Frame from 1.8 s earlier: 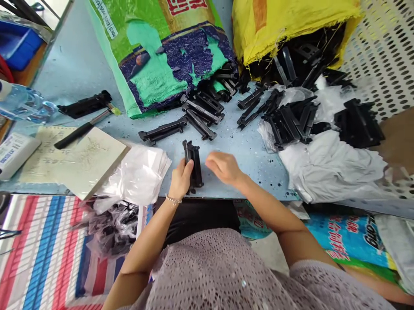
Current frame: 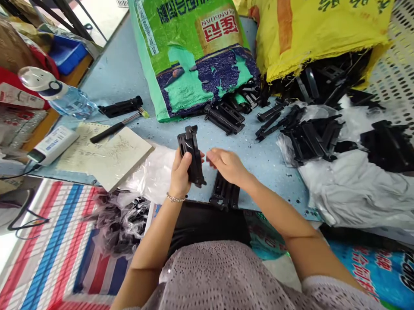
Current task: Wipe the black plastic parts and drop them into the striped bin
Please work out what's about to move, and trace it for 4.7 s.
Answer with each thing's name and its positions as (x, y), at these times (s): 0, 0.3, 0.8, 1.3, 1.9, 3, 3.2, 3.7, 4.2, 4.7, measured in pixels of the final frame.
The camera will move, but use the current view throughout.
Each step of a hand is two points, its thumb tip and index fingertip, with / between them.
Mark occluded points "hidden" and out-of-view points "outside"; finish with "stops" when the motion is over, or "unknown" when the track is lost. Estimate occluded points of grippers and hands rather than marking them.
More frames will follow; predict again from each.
black plastic part: (232, 193) (232, 193) (232, 193) (232, 193) (232, 193) (232, 193) (236, 185) (245, 167) (268, 164) (268, 164)
black plastic part: (219, 189) (219, 189) (219, 189) (219, 189) (219, 189) (219, 189) (225, 184) (235, 174) (251, 158) (251, 158)
black plastic part: (192, 156) (195, 162) (211, 176) (242, 175) stops
black plastic part: (221, 121) (221, 121) (220, 117) (197, 152) (199, 169) (225, 169) stops
black plastic part: (231, 114) (231, 114) (231, 114) (231, 114) (231, 114) (207, 161) (203, 160) (210, 175) (211, 171) (197, 164)
left hand: (190, 152)/(192, 146) (200, 160)/(196, 153) (212, 170)/(205, 158) (201, 143)/(204, 144) (201, 157)/(192, 148) (208, 144)/(205, 145) (202, 141)/(202, 144) (211, 162)/(211, 165) (200, 169)/(198, 159) (164, 180)/(165, 183)
right hand: (206, 154)/(207, 165) (200, 151)/(204, 156) (224, 127)/(223, 125) (215, 144)/(214, 154) (208, 177)/(213, 180) (212, 151)/(215, 155) (206, 185)/(213, 183) (247, 174)/(245, 156) (217, 193)/(212, 179) (205, 178)/(198, 174)

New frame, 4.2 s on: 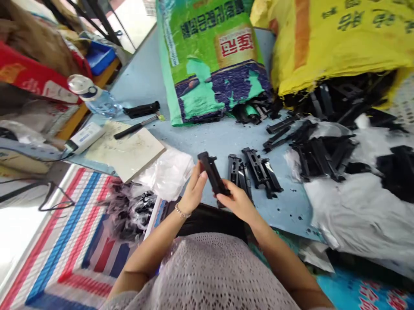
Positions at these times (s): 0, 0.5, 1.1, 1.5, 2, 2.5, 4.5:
black plastic part: (233, 171) (233, 171) (233, 171) (233, 171) (233, 171) (233, 171) (212, 168)
black plastic part: (213, 177) (201, 168) (167, 167) (177, 165) (180, 167) (173, 168) hidden
left hand: (204, 173)/(202, 163) (171, 179)/(171, 182) (169, 173)/(168, 173) (175, 181)/(167, 174) (169, 177)/(166, 170) (161, 180)/(153, 180) (160, 212)/(159, 213)
right hand: (216, 196)/(214, 183) (207, 182)/(201, 177) (183, 182)/(177, 180) (188, 173)/(181, 173) (192, 175)/(186, 176) (188, 177)/(180, 178) (225, 159)/(215, 156)

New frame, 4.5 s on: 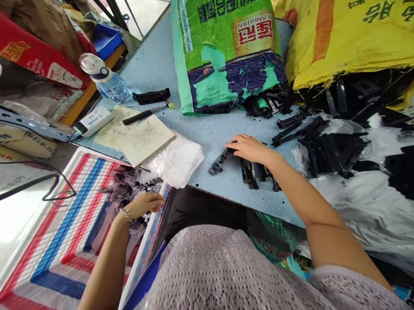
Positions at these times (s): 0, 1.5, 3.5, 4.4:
black plastic part: (251, 169) (251, 169) (251, 169) (206, 148)
black plastic part: (222, 159) (202, 155) hidden hidden
left hand: (168, 198)/(167, 200) (176, 164)/(182, 163) unknown
right hand: (236, 151)/(225, 147) (205, 166)/(202, 167) (218, 164)/(216, 163) (208, 161)/(202, 164)

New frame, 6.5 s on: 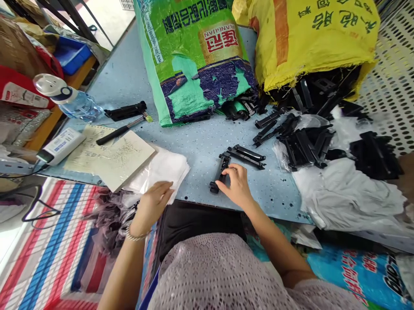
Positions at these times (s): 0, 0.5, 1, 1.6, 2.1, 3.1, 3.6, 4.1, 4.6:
black plastic part: (247, 156) (247, 156) (247, 156) (247, 156) (243, 159) (188, 161) (167, 172) hidden hidden
black plastic part: (221, 173) (219, 180) (179, 187) (160, 204) hidden hidden hidden hidden hidden
clear plastic bag: hidden (166, 175) (166, 178) (153, 196) hidden hidden hidden hidden hidden
left hand: (170, 193)/(172, 189) (166, 177)/(161, 177) (151, 180)/(155, 167) (167, 230)/(176, 211) (146, 226)/(147, 229) (153, 180)/(163, 177) (172, 203)/(183, 185) (134, 231)/(134, 229) (159, 224)/(156, 220)
right hand: (220, 181)/(224, 174) (227, 183)/(228, 177) (182, 190)/(187, 195) (191, 209)/(183, 210) (253, 165)/(250, 162) (192, 175)/(188, 173) (177, 186)/(179, 190) (190, 187)/(184, 186) (258, 143)/(257, 136)

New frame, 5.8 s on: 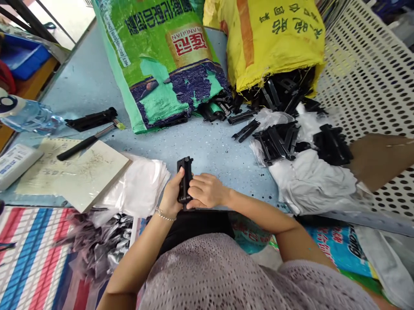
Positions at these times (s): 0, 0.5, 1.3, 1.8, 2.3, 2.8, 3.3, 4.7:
black plastic part: (185, 179) (172, 175) (178, 176) (195, 185) stops
black plastic part: (246, 131) (246, 131) (246, 131) (220, 140) (164, 178) (181, 180) hidden (201, 182)
black plastic part: (241, 116) (241, 116) (241, 116) (241, 116) (241, 116) (241, 116) (176, 160) (187, 184)
left hand: (185, 166)/(188, 173) (178, 172)/(183, 175) (178, 166)/(179, 163) (197, 168)/(194, 158) (174, 173)/(158, 159) (184, 173)/(179, 170) (163, 150)/(187, 151) (179, 168)/(178, 157)
right hand: (183, 203)/(196, 198) (187, 201)/(192, 199) (190, 200)/(198, 197) (225, 152)/(221, 150) (174, 158)/(180, 171) (223, 126)/(218, 123) (195, 180)/(187, 179) (211, 136)/(212, 142)

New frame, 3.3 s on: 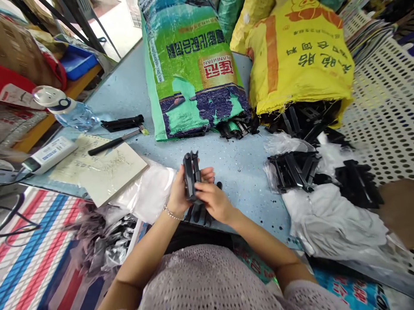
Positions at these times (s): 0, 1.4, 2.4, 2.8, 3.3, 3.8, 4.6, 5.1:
black plastic part: (207, 204) (207, 204) (207, 204) (207, 204) (207, 204) (229, 191) (234, 170) (234, 170)
black plastic part: hidden (210, 199) (210, 199) (210, 199) (210, 199) (219, 195) (226, 170) (226, 170)
black plastic part: (191, 175) (196, 199) (196, 199) (196, 199) (196, 199) (207, 199) (215, 169) (215, 169)
black plastic part: hidden (219, 149) (201, 183) (192, 201) (198, 187) (204, 175) stops
black plastic part: hidden hidden (220, 136) (218, 152) (191, 186) (176, 201) (177, 193) (188, 190)
left hand: (181, 163)/(202, 167) (192, 183)/(192, 171) unknown
right hand: (206, 198)/(200, 196) (227, 154)/(226, 161) (214, 153)/(214, 153) (224, 160)/(220, 162) (194, 170)/(199, 171) (210, 206)/(213, 189) (204, 184)/(194, 177) (201, 201)/(197, 186)

